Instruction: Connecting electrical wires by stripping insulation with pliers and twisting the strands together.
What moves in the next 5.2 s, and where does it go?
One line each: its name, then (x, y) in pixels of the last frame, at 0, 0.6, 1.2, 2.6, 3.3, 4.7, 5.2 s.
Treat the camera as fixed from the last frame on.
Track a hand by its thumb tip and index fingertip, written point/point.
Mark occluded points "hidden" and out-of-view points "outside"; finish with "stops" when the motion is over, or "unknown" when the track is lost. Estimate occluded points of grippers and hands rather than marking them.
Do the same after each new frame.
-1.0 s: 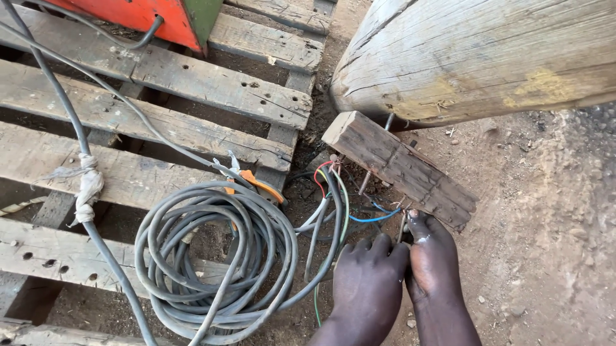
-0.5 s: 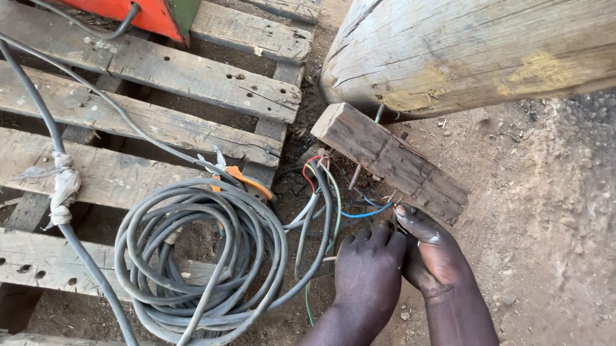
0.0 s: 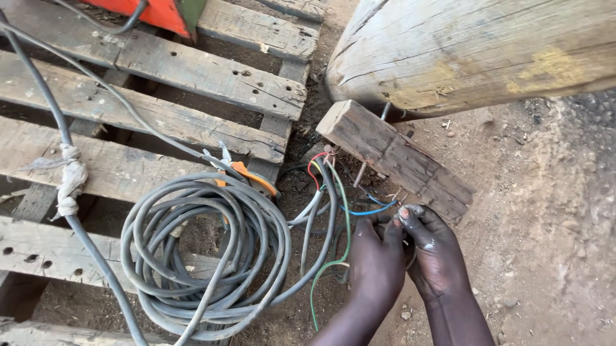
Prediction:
thin beige wire with white wrapping: (402, 226) (411, 216) (412, 216) (420, 222) (413, 229) hidden hidden
left hand: (395, 222)/(395, 221) (406, 210)/(407, 214) (400, 210)/(400, 217) (408, 214)/(401, 215) (407, 211)/(406, 215) (322, 236)/(325, 227) outside
right hand: (401, 215)/(404, 212) (400, 224)/(402, 221) (405, 213)/(405, 215) (411, 222)/(411, 230) (422, 230)/(422, 220) (434, 194)/(430, 197) unknown

